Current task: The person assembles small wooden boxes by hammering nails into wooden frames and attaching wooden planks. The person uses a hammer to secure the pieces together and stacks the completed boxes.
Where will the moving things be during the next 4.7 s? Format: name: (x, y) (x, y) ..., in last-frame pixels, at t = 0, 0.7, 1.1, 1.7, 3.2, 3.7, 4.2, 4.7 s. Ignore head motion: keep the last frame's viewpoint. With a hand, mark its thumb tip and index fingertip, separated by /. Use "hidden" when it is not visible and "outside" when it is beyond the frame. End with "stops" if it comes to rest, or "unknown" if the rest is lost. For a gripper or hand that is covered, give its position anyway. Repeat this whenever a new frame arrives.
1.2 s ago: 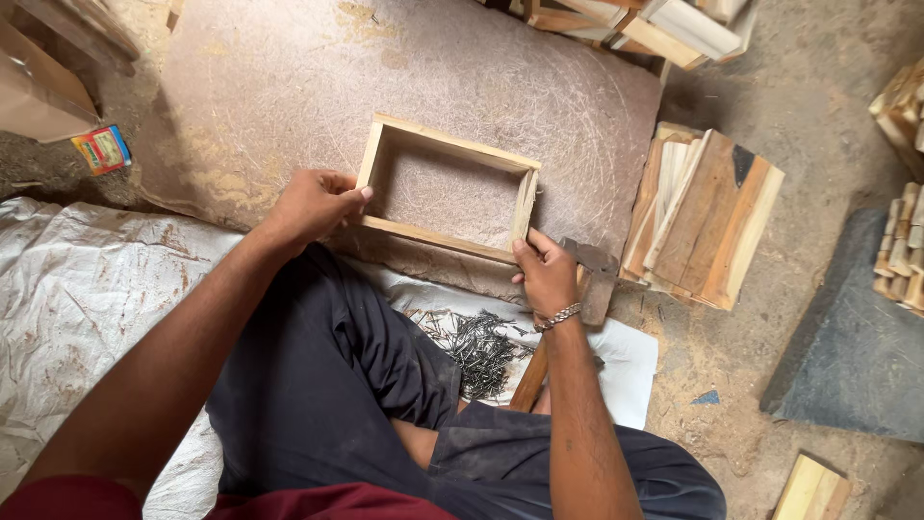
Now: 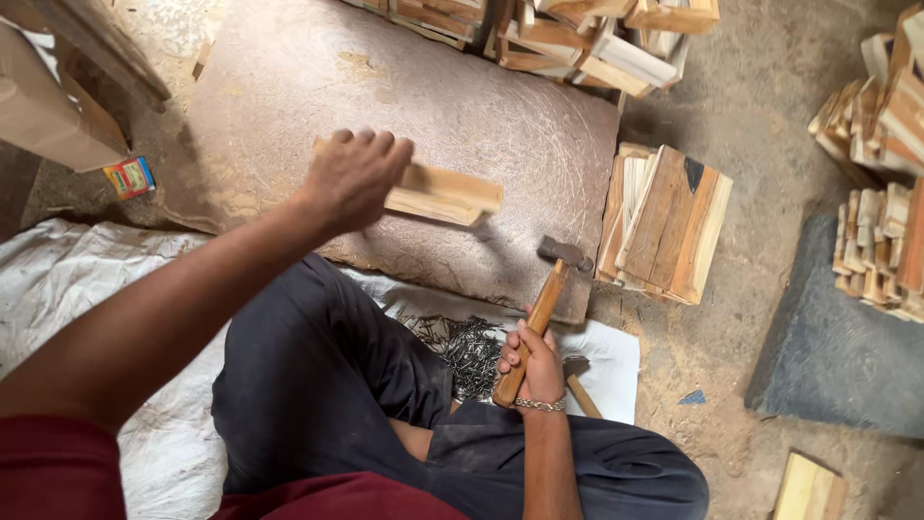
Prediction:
rectangular wooden box frame: (410, 186) (415, 182) (419, 182) (477, 191) (412, 185) (406, 191) (412, 185) (412, 185)
hammer with orange-brown wooden handle: (540, 315) (566, 256) (536, 298) (482, 236) (534, 299) stops
wide brown and cream wooden plank with a black mark: (676, 224) (676, 224) (676, 224) (676, 224) (676, 224) (680, 223) (609, 337) (468, 442)
left hand: (386, 168)/(392, 154) (416, 179)/(424, 173) (427, 202)/(445, 123) (413, 178)/(404, 161) (422, 243)/(425, 229) (419, 256)/(416, 239) (468, 254)/(463, 209) (481, 327)/(481, 320)
right hand: (524, 323)/(525, 306) (536, 298)/(586, 251) (505, 360)/(550, 316) (468, 326)/(506, 264) (541, 321)/(579, 306) (620, 259)/(709, 242) (685, 437)/(639, 374) (604, 470)/(524, 412)

